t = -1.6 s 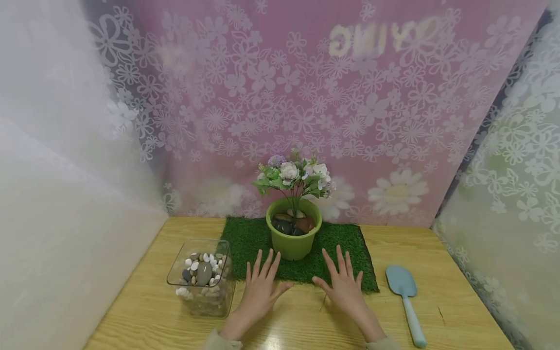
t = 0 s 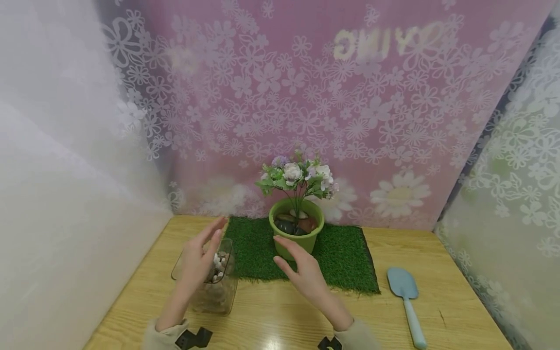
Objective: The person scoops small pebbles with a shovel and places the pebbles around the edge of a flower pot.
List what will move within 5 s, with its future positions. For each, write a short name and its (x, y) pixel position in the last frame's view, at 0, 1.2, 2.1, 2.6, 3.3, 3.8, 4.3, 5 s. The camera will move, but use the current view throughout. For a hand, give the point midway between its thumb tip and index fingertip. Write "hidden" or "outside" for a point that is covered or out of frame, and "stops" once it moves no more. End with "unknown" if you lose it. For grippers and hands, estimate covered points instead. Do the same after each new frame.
clear square container of pebbles: (213, 282) (213, 282) (206, 273) (215, 276) (227, 277) (237, 278) (248, 279) (266, 280)
left hand: (230, 224) (186, 253) (187, 253) (196, 254) (209, 257) (218, 260) (229, 258) (248, 259)
right hand: (281, 248) (229, 263) (226, 268) (235, 270) (249, 271) (258, 272) (270, 274) (289, 276)

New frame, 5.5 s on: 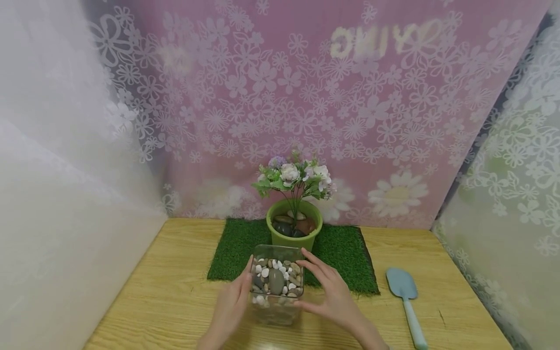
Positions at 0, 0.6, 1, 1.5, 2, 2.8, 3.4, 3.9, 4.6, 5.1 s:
clear square container of pebbles: (277, 286) (292, 285) (297, 286) stops
left hand: (259, 263) (273, 264) (277, 264) (278, 263) (278, 263) (285, 259) stops
right hand: (301, 280) (316, 279) (321, 279) (322, 276) (321, 276) (322, 276) (357, 266) (413, 279) (414, 312) (421, 313)

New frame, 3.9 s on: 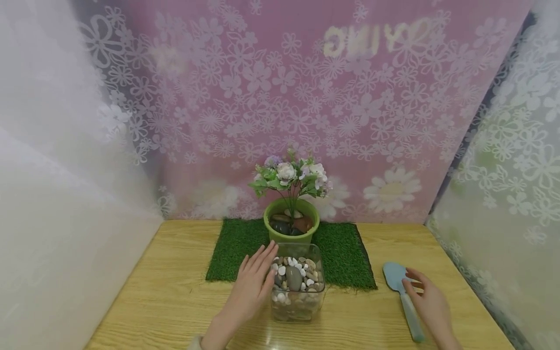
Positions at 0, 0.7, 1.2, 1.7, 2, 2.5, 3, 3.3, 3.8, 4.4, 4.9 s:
light blue shovel: (402, 292) (402, 293) (408, 293) (408, 283) (408, 277) (388, 252) (376, 239) (359, 235) (336, 238) (332, 232) (331, 239)
right hand: (408, 272) (411, 305) (417, 306) unknown

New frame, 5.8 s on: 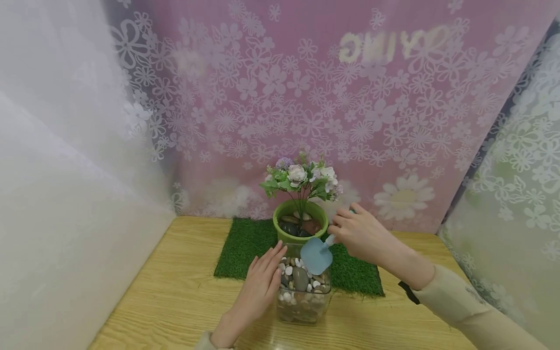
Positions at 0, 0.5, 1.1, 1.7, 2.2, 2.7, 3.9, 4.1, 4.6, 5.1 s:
light blue shovel: (326, 245) (323, 250) (321, 256) (317, 262) (317, 264) (318, 264) (340, 248) (345, 238) (345, 222) (342, 218)
large gray oval pebble: (300, 279) (300, 279) (293, 277) (286, 277) (287, 275) (288, 270) (309, 244) (315, 233) (318, 214) (315, 212)
right hand: (341, 236) (333, 242) (333, 245) (331, 253) (332, 257) (339, 259) (365, 248) (370, 240) (369, 224) (365, 219)

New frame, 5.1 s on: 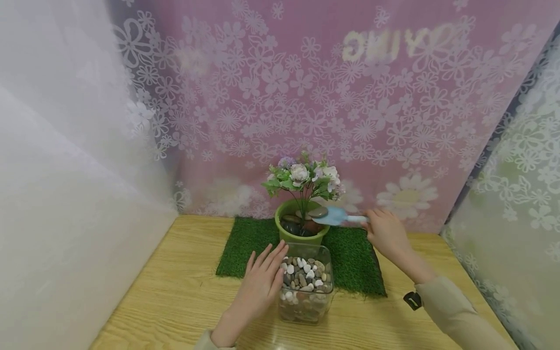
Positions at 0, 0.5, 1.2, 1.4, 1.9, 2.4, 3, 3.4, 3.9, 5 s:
light blue shovel: (345, 218) (343, 216) (343, 215) (337, 214) (332, 216) (331, 212) (331, 212) (334, 207) (346, 209) (351, 227)
large gray oval pebble: (318, 212) (314, 215) (312, 223) stops
right hand: (368, 219) (363, 218) (362, 214) (357, 214) (353, 214) (351, 213) (348, 210) (354, 208) (368, 212) (373, 224)

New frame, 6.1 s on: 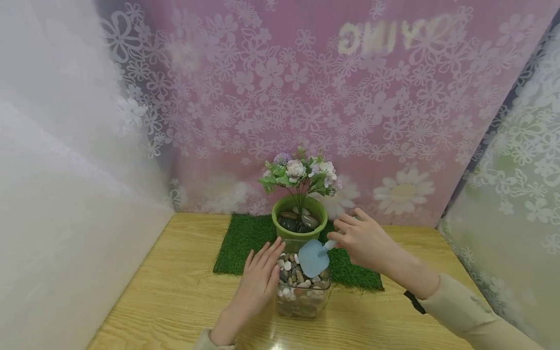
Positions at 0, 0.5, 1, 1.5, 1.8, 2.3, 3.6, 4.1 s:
light blue shovel: (325, 248) (321, 255) (321, 257) (320, 258) (319, 260) (313, 263) (335, 249) (345, 232)
small brown pebble: hidden hidden hidden hidden hidden (293, 284) (306, 259) (315, 236)
right hand: (339, 240) (335, 243) (336, 248) (334, 250) (333, 251) (329, 254) (353, 244) (366, 231)

